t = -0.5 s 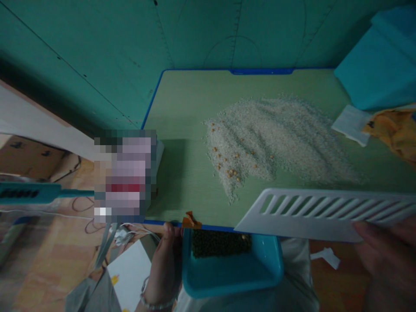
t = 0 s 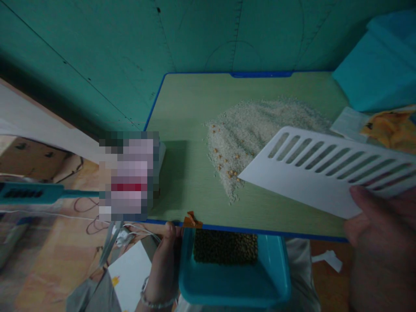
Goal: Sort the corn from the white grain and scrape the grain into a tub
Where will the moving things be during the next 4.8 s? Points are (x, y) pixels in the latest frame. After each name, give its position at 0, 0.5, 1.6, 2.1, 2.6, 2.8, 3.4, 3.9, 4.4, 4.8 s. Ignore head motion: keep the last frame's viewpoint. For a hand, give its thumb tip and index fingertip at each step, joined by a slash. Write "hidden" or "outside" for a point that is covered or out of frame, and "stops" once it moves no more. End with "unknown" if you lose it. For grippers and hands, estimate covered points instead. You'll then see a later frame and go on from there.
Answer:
white slotted plastic scraper: (332, 171) (329, 181) hidden (320, 211) (342, 197) (295, 207) (355, 175) (321, 175) (305, 186) (317, 189)
pile of white grain mixed with corn: (263, 128) (263, 128) (263, 128) (263, 128) (263, 128) (263, 128) (267, 133) (271, 133) stops
yellow corn kernel: hidden (247, 204) hidden (240, 229) hidden hidden hidden hidden hidden hidden
left hand: (173, 223)/(190, 220) (168, 224)/(184, 223) (177, 224)/(193, 228) (178, 222)/(196, 231) (179, 223)/(196, 230) (176, 223)/(193, 224) (175, 224)/(193, 219) (176, 223)/(192, 225) (175, 223)/(193, 219) (179, 225)/(189, 223)

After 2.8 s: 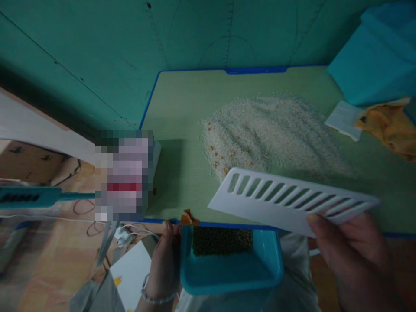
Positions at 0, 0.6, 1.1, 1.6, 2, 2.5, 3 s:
white slotted plastic scraper: (289, 201) (347, 168) (314, 168) (299, 180) (310, 183) (305, 189) (299, 205)
pile of white grain mixed with corn: (268, 137) (260, 129) stops
yellow corn kernel: hidden hidden hidden (220, 194) (220, 193) (222, 205) hidden
right hand: (311, 217)/(313, 200) (354, 193)/(403, 159) (320, 188)/(338, 169) (314, 194)/(324, 175) (326, 195)/(340, 171) (325, 198)/(330, 184) (321, 206)/(323, 188)

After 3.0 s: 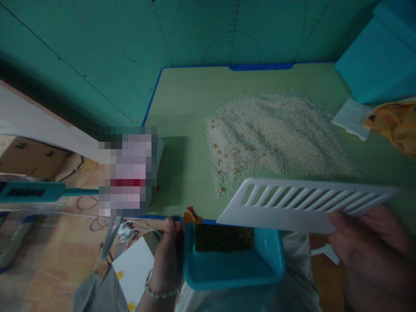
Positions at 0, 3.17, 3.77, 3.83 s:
white slotted plastic scraper: (304, 205) hidden hidden (340, 191)
yellow corn kernel: hidden (252, 184) (257, 197) (258, 198)

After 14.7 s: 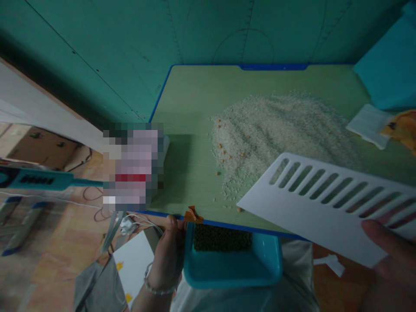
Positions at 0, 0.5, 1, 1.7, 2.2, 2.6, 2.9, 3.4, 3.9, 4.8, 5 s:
white slotted plastic scraper: hidden (326, 216) (306, 222) hidden hidden hidden (292, 148) (266, 147) (240, 168) (294, 136) (269, 148)
pile of white grain mixed with corn: (283, 135) (283, 135) (283, 135) (274, 129) (269, 126) (269, 126) (274, 131) (289, 133) (285, 139) (265, 138) (291, 134)

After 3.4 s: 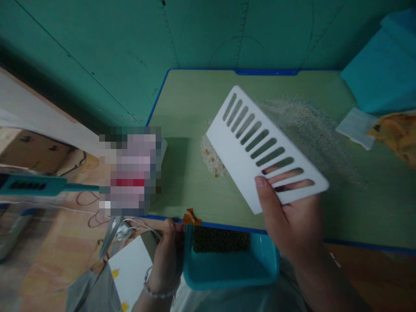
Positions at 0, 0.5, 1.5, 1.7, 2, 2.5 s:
white slotted plastic scraper: (261, 150) (237, 170) (288, 139) (265, 150) (247, 157) (242, 161)
pile of white grain mixed with corn: (283, 136) (279, 142) (261, 141) (285, 137) (278, 139) (277, 140)
right hand: (258, 181)/(261, 185) (242, 204)/(240, 205) (277, 172)/(281, 177) (261, 178)/(262, 182) (250, 186)/(248, 192) (246, 196)/(242, 200)

